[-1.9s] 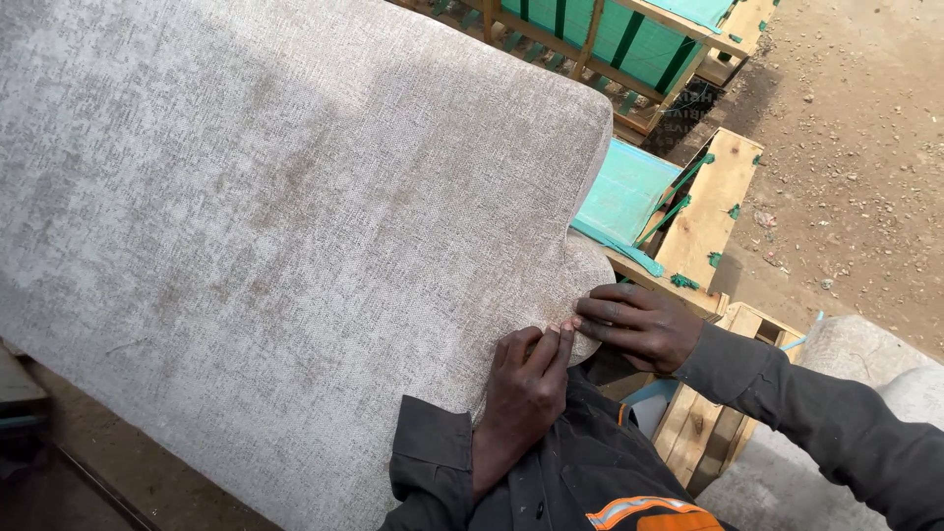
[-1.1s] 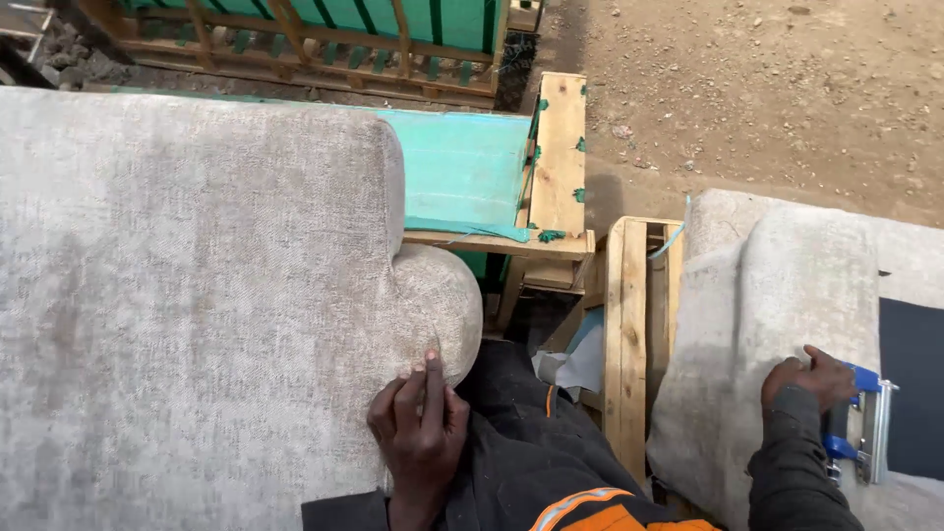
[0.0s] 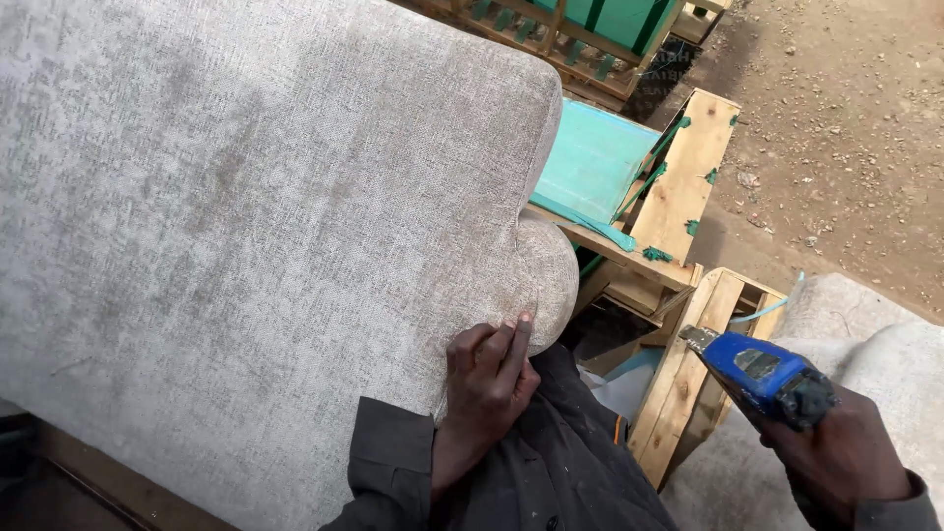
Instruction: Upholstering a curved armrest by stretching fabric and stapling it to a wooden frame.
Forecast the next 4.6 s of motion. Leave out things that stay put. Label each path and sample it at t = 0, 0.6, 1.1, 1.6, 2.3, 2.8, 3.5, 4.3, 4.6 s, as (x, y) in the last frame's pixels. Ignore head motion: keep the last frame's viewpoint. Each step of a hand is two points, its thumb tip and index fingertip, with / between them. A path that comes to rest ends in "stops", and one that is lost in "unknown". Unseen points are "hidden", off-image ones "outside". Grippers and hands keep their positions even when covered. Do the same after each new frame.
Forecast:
blue pneumatic staple gun: (758, 375) (595, 355) (598, 354) (611, 360) (635, 352) (657, 374) (641, 372) (636, 340) (623, 342)
right hand: (753, 406)/(755, 383) (622, 367)/(582, 319) (624, 370)/(586, 316) (628, 385)/(604, 317) (639, 381)/(622, 319) (672, 389)/(640, 329) (654, 388)/(636, 333) (647, 360)/(629, 311) (641, 361)/(616, 304)

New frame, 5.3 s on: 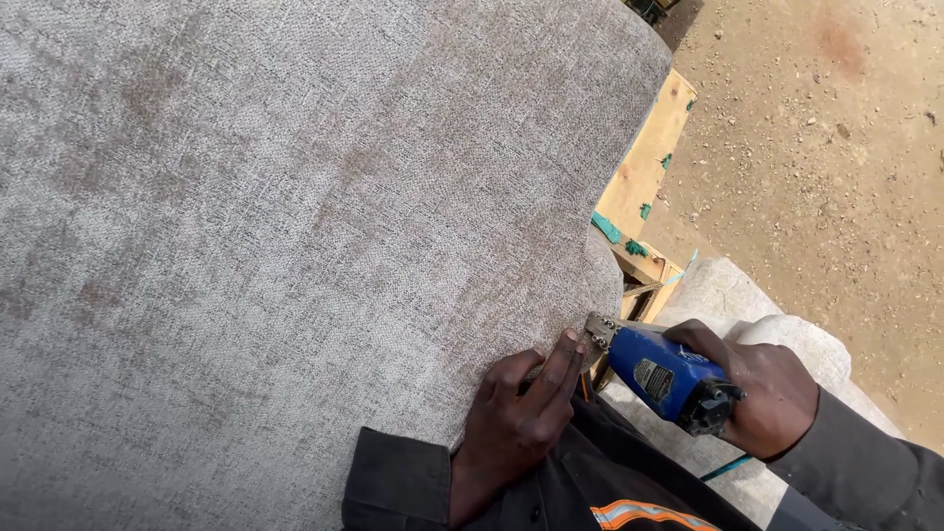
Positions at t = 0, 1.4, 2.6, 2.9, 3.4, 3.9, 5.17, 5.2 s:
blue pneumatic staple gun: (664, 378) (670, 348) (707, 339) (683, 363) (659, 366) (665, 369) (639, 362) (641, 362)
left hand: (563, 382)/(582, 348) (584, 371)/(591, 338) (604, 369)/(594, 319) (592, 313)/(593, 311) (608, 322)/(604, 316) (601, 336)/(610, 318) (608, 322)/(605, 316) (609, 322)/(605, 314)
right hand: (683, 396)/(669, 341) (690, 355)/(661, 311) (667, 363)/(688, 336) (656, 381)/(678, 353) (678, 382)/(663, 352) (649, 397)/(666, 350) (620, 394)/(639, 415) (623, 396)/(649, 420)

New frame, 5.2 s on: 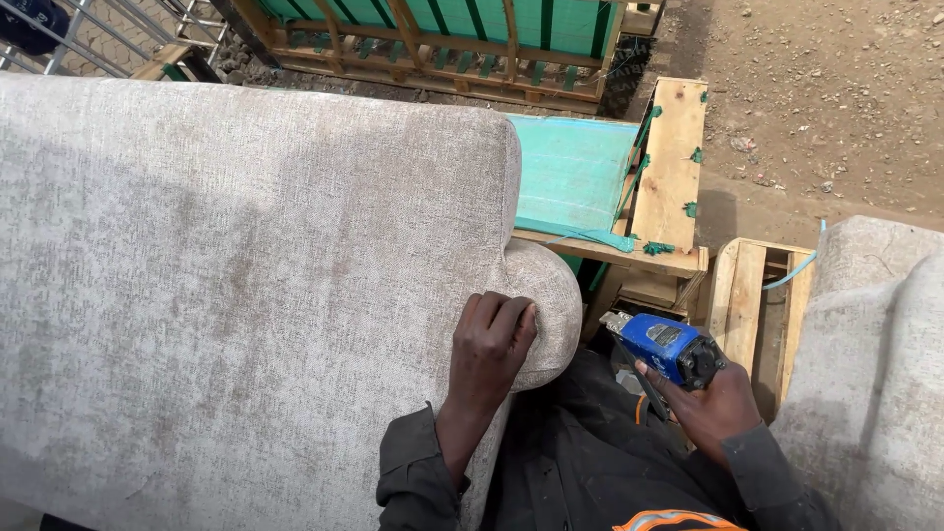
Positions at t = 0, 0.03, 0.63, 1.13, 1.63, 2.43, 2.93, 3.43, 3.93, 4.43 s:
blue pneumatic staple gun: (664, 350) (664, 349) (644, 344) (653, 341) (653, 337) (652, 341) (644, 336) (652, 336) (658, 339) (660, 350)
left hand: (531, 310)/(529, 306) (531, 310)/(529, 305) (537, 314)/(532, 315) (538, 315)/(535, 311) (543, 321)/(533, 316) (505, 319)/(532, 311) (546, 313)/(538, 306) (547, 306)/(545, 310) (545, 320)/(542, 320) (540, 303)/(529, 292)
right hand: (658, 388)/(686, 405) (662, 388)/(693, 405) (635, 377)/(640, 358) (636, 367)/(652, 348) (636, 359)/(652, 371) (636, 360)/(663, 343) (627, 354)/(655, 340) (632, 352)/(674, 327) (637, 354)/(684, 325) (635, 367)/(662, 363)

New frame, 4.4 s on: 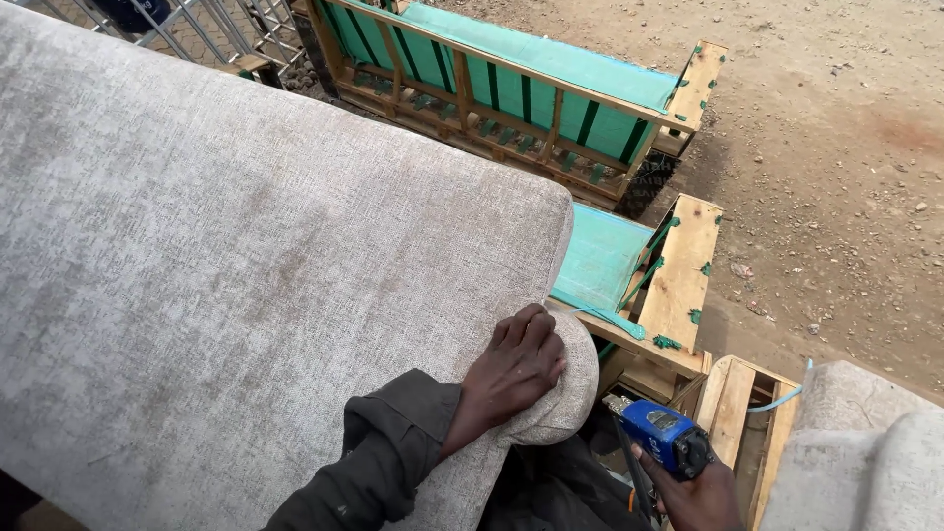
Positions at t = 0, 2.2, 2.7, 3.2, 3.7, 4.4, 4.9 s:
blue pneumatic staple gun: (661, 437) hidden hidden (663, 442) (665, 449) (619, 467) (617, 460)
left hand: (563, 363)/(553, 351) (553, 346)/(552, 346) (555, 368)/(533, 317) (531, 424)/(522, 374) (538, 427)/(535, 406) (526, 414)/(529, 403) (531, 420)/(533, 398)

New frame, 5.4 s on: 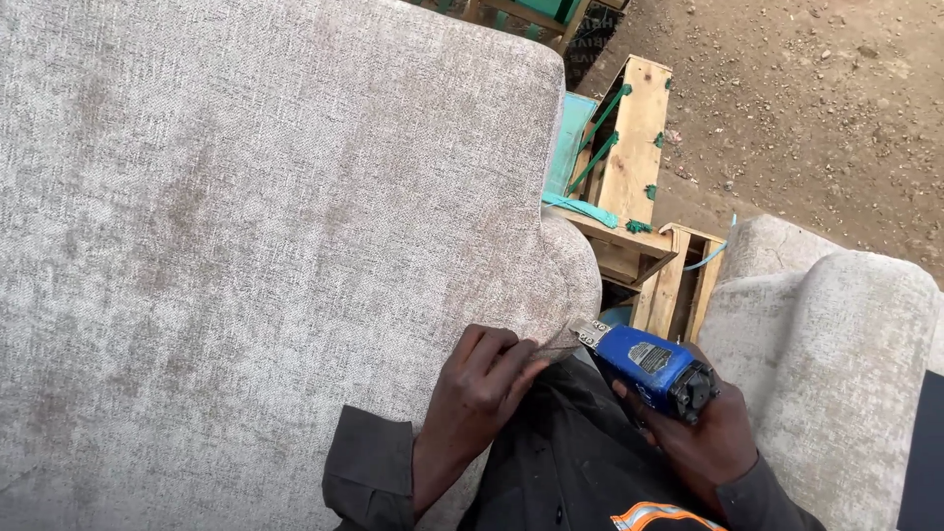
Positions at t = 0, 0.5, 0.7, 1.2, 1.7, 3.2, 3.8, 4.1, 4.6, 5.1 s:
blue pneumatic staple gun: (649, 367) (649, 368) (645, 371) (633, 377) (644, 375) (646, 370) (652, 370) (659, 369) (663, 371) (657, 360)
left hand: (540, 365)/(535, 343) (523, 360)/(544, 329) (529, 356)/(535, 329) (528, 362)/(540, 344) (505, 366)/(516, 345) (539, 324)/(532, 332) (540, 327)/(535, 332) (525, 356)/(539, 329) (574, 313)/(587, 253) (558, 321)/(563, 256)
right hand: (621, 394)/(643, 362) (618, 394)/(640, 361) (618, 397)/(640, 359) (610, 407)/(634, 355) (614, 400)/(639, 360) (623, 396)/(643, 354) (630, 399)/(654, 350) (638, 398)/(661, 351) (636, 394)/(657, 361) (632, 388)/(655, 342)

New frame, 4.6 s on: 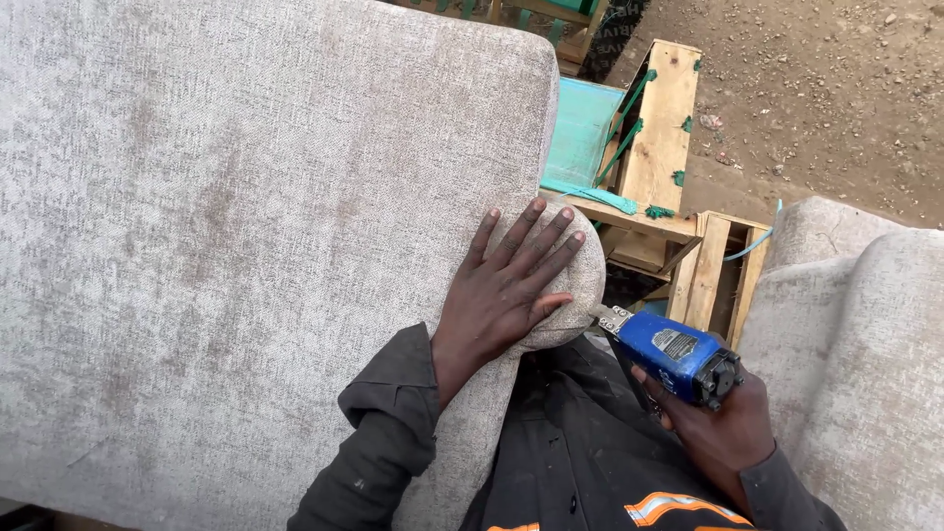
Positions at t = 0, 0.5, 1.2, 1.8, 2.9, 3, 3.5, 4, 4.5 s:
blue pneumatic staple gun: (673, 354) (666, 343) (629, 356) (633, 380) (613, 386) (613, 390) (618, 395) (620, 395) (649, 382)
left hand: (575, 295)/(584, 235) (558, 303)/(560, 239) (554, 315)/(571, 267) (555, 318)/(569, 262) (554, 328)/(568, 260) (553, 327)/(568, 262) (550, 319)/(562, 275) (549, 318)/(563, 274) (555, 323)/(563, 277)
right hand: (643, 377)/(667, 345) (639, 370)/(666, 326) (610, 380)/(622, 341) (613, 407)/(641, 353) (610, 408)/(612, 371) (618, 415)/(618, 375) (626, 423)/(627, 363) (629, 427)/(628, 383) (628, 416)/(636, 404)

